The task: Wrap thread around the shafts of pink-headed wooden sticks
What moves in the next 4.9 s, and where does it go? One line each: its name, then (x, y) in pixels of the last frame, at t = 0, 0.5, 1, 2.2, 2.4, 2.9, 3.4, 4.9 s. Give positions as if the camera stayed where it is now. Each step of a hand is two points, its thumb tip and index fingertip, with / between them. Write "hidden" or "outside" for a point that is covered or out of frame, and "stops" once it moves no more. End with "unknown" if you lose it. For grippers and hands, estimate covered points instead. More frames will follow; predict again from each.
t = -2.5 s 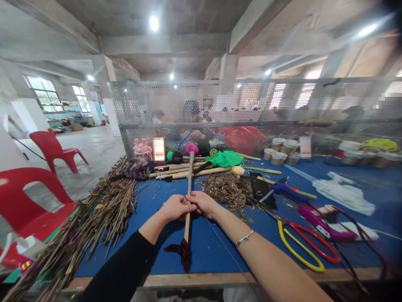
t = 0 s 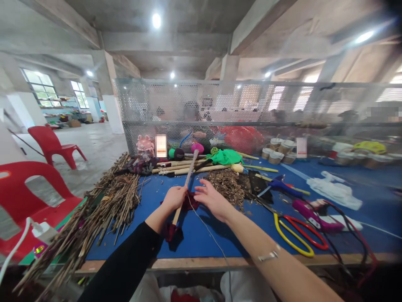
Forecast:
pink-headed wooden stick with maroon cloth end: (185, 189) (186, 188) (191, 187) stops
thin grey thread: (212, 234) (216, 234) (216, 232) (219, 234) stops
right hand: (196, 199)/(198, 182) (187, 187)/(189, 191) (192, 189)/(194, 191) (192, 187)/(193, 191) (189, 188)/(192, 194) stops

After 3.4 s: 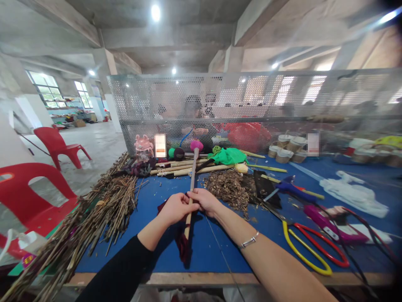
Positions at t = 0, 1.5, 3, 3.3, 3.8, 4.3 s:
left hand: (199, 204)/(191, 206) (198, 204)/(195, 208) (193, 199)/(193, 202) (190, 195)/(191, 201) (196, 198)/(192, 204) (197, 202)/(191, 204)

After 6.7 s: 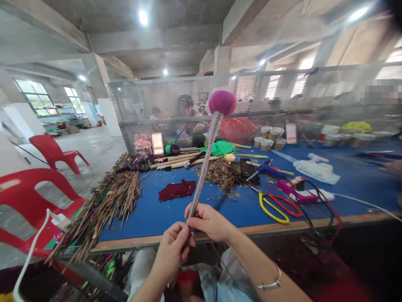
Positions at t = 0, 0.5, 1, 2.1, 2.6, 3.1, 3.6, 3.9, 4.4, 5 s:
pink-headed wooden stick with maroon cloth end: (198, 190) (199, 195) (193, 192) (193, 192) (188, 194) (186, 194) (187, 187) (187, 186) (186, 175) (185, 173)
thin grey thread: (220, 258) (221, 257) (220, 256) (220, 257) (220, 256) (220, 254) (218, 248) (216, 229) (212, 210) (209, 203)
left hand: (189, 224)/(192, 236) (189, 226)/(193, 233) (189, 225)/(192, 229) (185, 220)/(185, 225) (185, 221)/(187, 226) (179, 214)/(184, 224) (187, 212)/(186, 219) (191, 194)/(191, 206) (192, 177)/(183, 183) (190, 177)/(185, 183)
right hand: (186, 221)/(187, 219) (187, 219)/(189, 217) (186, 220)/(187, 215) (183, 215)/(184, 212) (184, 215)/(183, 212) (184, 211)/(180, 209) (182, 202)/(183, 202) (184, 187)/(187, 191) (184, 171)/(189, 174) (185, 172)/(186, 176)

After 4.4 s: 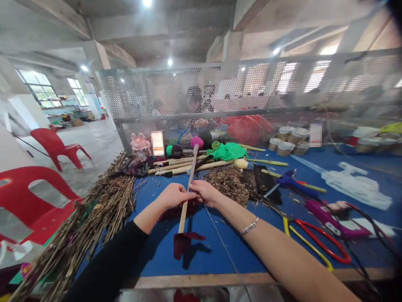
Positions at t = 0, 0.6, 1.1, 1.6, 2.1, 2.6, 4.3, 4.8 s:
pink-headed wooden stick with maroon cloth end: (188, 190) (188, 188) (185, 195) (186, 192) (185, 191) (189, 192) (179, 184) (176, 187)
thin grey thread: (222, 242) (218, 233) (217, 237) (216, 239) (217, 238) (217, 240) (215, 244) (207, 244)
left hand: (197, 194)/(185, 200) (193, 195)/(187, 200) (191, 197)/(187, 202) (192, 198)/(188, 201) (186, 195)/(193, 198) (191, 198)/(194, 202) (179, 186)/(183, 191) (176, 186)/(179, 189)
right hand: (187, 184)/(193, 188) (187, 187)/(189, 191) (185, 189)/(188, 192) (185, 187)/(189, 191) (186, 187)/(183, 190) (188, 187)/(187, 190) (183, 193)/(189, 201) unknown

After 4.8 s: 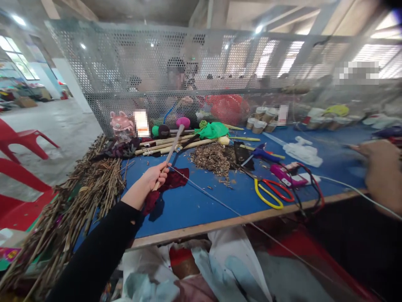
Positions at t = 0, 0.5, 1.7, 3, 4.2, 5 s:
pink-headed wooden stick with maroon cloth end: (166, 164) (169, 166) (174, 165) (175, 166) (178, 163) (178, 164)
thin grey thread: (197, 206) (190, 207) (188, 206) (192, 204) (195, 207) (195, 200)
left hand: (166, 163)/(169, 165) (170, 163)/(174, 168) (180, 168)/(178, 177) (176, 166)/(178, 172) (182, 171)/(184, 175) (183, 170)/(183, 174)

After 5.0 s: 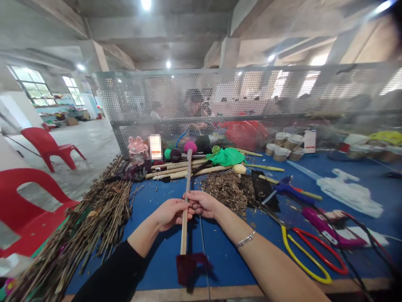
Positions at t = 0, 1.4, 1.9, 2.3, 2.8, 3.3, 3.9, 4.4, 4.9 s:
thin grey thread: (203, 247) (203, 255) stops
left hand: (192, 205)/(191, 210) (191, 215)/(190, 220) (188, 204)/(183, 215) (186, 206)/(183, 214) (179, 201)/(175, 212) (189, 209)/(189, 218) (191, 213)/(190, 217) (191, 214)/(191, 217) (186, 207)/(188, 216)
right hand: (185, 196)/(186, 200) (182, 200)/(186, 204) (179, 202)/(184, 205) (180, 202)/(185, 205) (180, 201)/(184, 205) (184, 201)/(186, 206) stops

